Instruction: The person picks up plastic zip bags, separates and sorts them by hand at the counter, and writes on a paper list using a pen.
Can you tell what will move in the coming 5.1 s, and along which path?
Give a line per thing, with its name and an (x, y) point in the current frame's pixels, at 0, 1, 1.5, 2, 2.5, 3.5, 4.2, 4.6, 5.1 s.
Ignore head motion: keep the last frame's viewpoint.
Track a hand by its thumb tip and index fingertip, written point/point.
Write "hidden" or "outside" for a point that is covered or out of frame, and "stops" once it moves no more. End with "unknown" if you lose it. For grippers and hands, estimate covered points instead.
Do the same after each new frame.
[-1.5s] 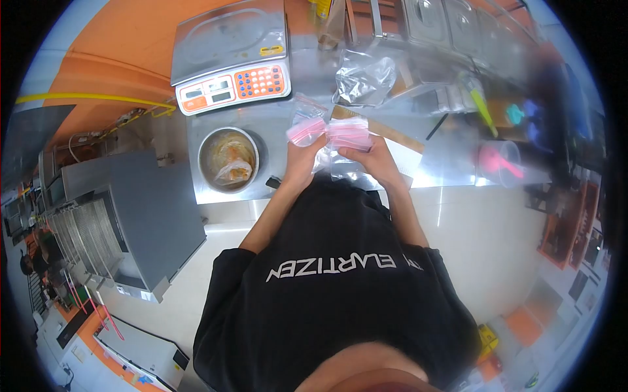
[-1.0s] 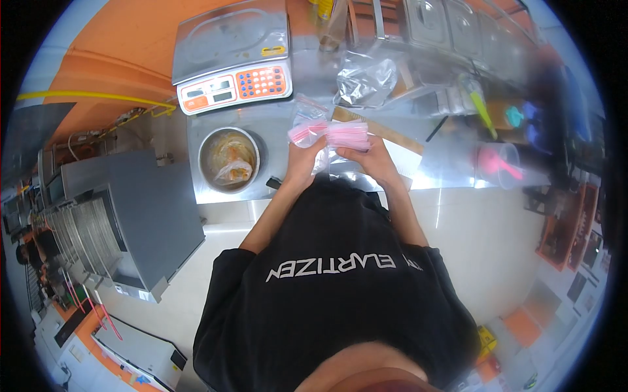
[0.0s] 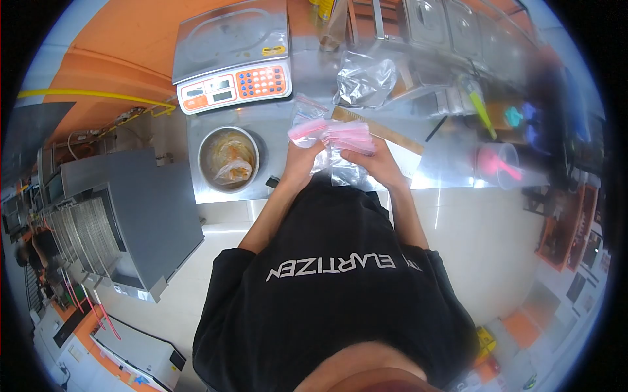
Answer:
left hand: (329, 138)/(323, 124) (329, 136)/(322, 123) (326, 142)/(320, 127) (317, 137)/(320, 128) (315, 140)/(319, 130) (319, 139)/(324, 131) stops

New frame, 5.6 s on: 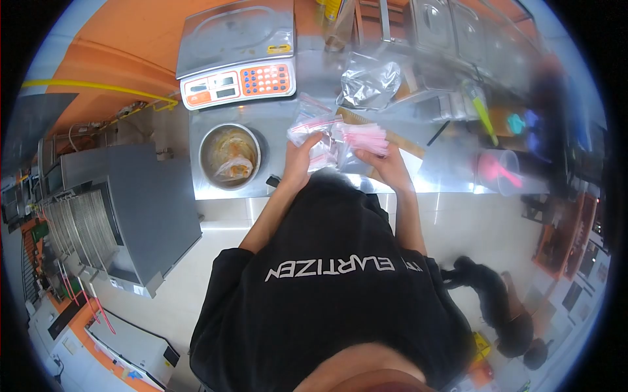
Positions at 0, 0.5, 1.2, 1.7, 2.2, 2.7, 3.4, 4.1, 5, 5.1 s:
stack of small pink-striped zip bags: (345, 142) (341, 146) (345, 143) (349, 143) (350, 139) (349, 142) (351, 142) (361, 141) (348, 162) (346, 166)
left hand: (321, 134)/(321, 125) (321, 142)/(326, 133) (325, 137)/(322, 130) (323, 139)/(325, 133) (321, 140)/(326, 133) (324, 141)/(325, 132) (322, 141)/(323, 132) (318, 138)/(331, 136) stops
right hand: (358, 151)/(355, 139) (350, 153)/(349, 139) (351, 151)/(349, 137) (355, 151)/(351, 138) (355, 145)/(353, 133) (352, 146)/(350, 136) (354, 149)/(354, 135) (365, 145)/(365, 134) (360, 169)/(356, 152) (358, 175)/(352, 156)

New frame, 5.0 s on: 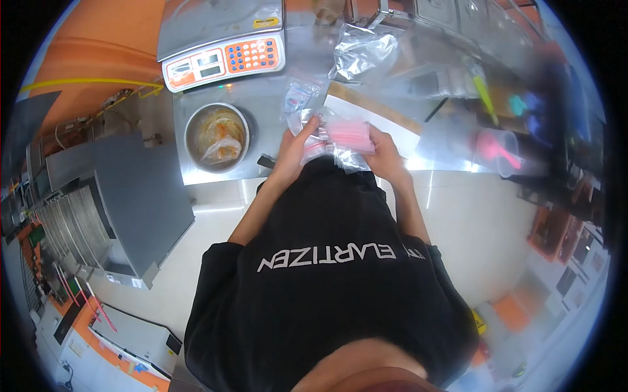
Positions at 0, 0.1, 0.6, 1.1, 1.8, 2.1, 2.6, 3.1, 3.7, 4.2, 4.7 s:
stack of small pink-striped zip bags: (343, 139) (341, 143) (359, 131) (349, 127) (349, 130) (357, 125) (354, 123) (349, 124) (343, 131) stops
left hand: (314, 119)/(321, 117) (318, 119)/(321, 112) (327, 118)/(324, 104) (332, 127)/(326, 114) (330, 124)/(331, 114) (322, 119)/(324, 108) (325, 120)/(325, 109) (324, 120)/(324, 112) (322, 123)/(325, 114) (321, 120)/(323, 112) (333, 123)/(327, 100)
right hand: (356, 146)/(351, 129) (354, 152)/(347, 133) (359, 138)/(354, 124) (352, 130)/(353, 116) (351, 136)/(349, 122) (359, 136)/(359, 115) (356, 125)/(357, 111) (350, 133)/(350, 123) (345, 138)/(345, 123) (349, 136)/(369, 93) (346, 138)/(342, 126)

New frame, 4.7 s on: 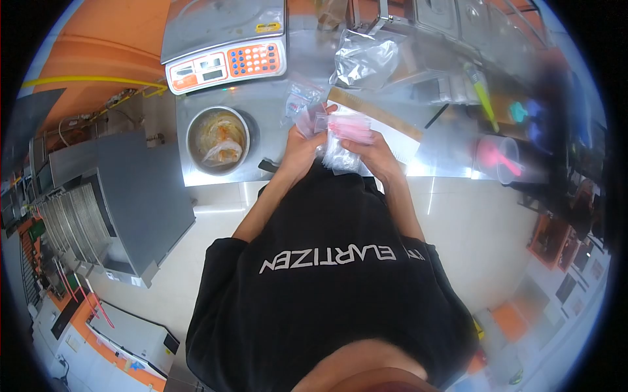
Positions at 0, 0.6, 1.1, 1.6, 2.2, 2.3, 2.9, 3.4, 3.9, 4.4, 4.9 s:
stack of small pink-striped zip bags: (341, 133) (346, 134) (348, 131) (345, 132) (344, 140) (339, 139) (349, 167) (373, 185) (391, 150) (391, 139) (387, 123)
left hand: (331, 129)/(326, 106) (324, 129)/(324, 118) (313, 124)/(319, 120) (314, 124)/(321, 119) (334, 138)/(338, 131) (342, 145)/(345, 133) (351, 139)/(364, 153) (377, 183)/(383, 184) (385, 126)/(400, 143) (370, 114)/(397, 129) (370, 101)/(395, 111)
right hand: (344, 144)/(341, 131) (350, 141)/(350, 119) (351, 137)/(350, 122) (348, 134)/(361, 111) (340, 146)/(344, 124) (340, 147)/(344, 125) (355, 154)/(356, 130) (384, 172)/(380, 152) (402, 144)/(398, 123) (406, 149)/(396, 127) (392, 139)/(390, 111)

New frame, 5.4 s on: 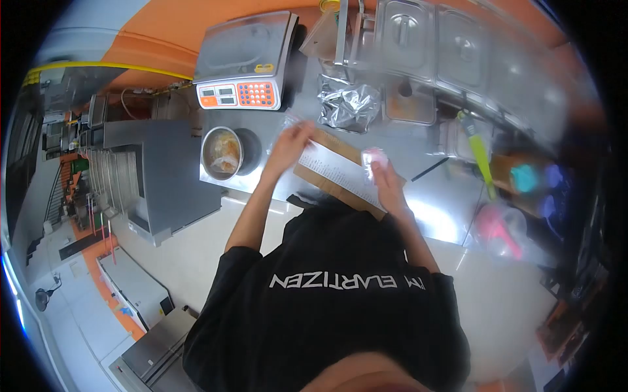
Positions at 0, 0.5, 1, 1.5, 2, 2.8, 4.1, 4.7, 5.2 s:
stack of small pink-striped zip bags: (375, 164) (378, 188) (355, 191) (355, 205) (389, 217) (401, 227) (290, 175) (278, 167) (279, 176)
larger clear zip bag with red seal: (292, 127) (288, 136) (336, 186) (358, 200) (391, 214) (399, 222) (291, 171) (280, 163) (279, 171)
black pen: (430, 169) (430, 169) (430, 169) (430, 169) (430, 169) (430, 169) (430, 169) (441, 195) (418, 213)
left hand: (311, 126)/(312, 129) (290, 129)/(287, 122) (333, 181)/(347, 160) (359, 215)/(361, 178) (378, 216)/(396, 188) (390, 230)/(414, 198) (292, 160)/(290, 152) (268, 146)/(263, 144) (264, 164)/(265, 159)
right hand: (375, 165)/(374, 155) (380, 183)/(374, 173) (362, 193)/(365, 180) (361, 207)/(361, 192) (384, 213)/(395, 203) (396, 229)/(399, 216) (434, 183)/(434, 170) (436, 203)/(439, 196) (411, 214)/(414, 208)

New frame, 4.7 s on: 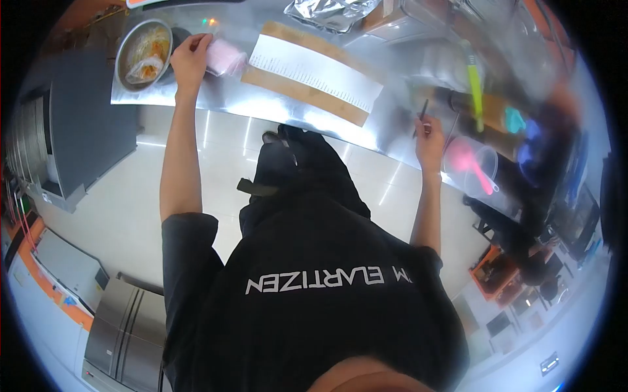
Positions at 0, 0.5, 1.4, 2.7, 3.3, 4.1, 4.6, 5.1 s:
stack of small pink-striped zip bags: (226, 58) (223, 72) (220, 68) stops
larger clear zip bag with red seal: (226, 56) (223, 70) (218, 65) stops
black pen: (421, 117) (405, 131) (367, 82) (313, 57) (307, 52) stops
left hand: (211, 36)/(204, 36) (200, 61)/(201, 58) (191, 63)/(189, 59) (285, 92)/(279, 74) stops
right hand: (418, 123)/(420, 117) (403, 127)/(405, 122) (347, 82)/(355, 62) (289, 60)/(283, 54) (285, 61)/(279, 54) stops

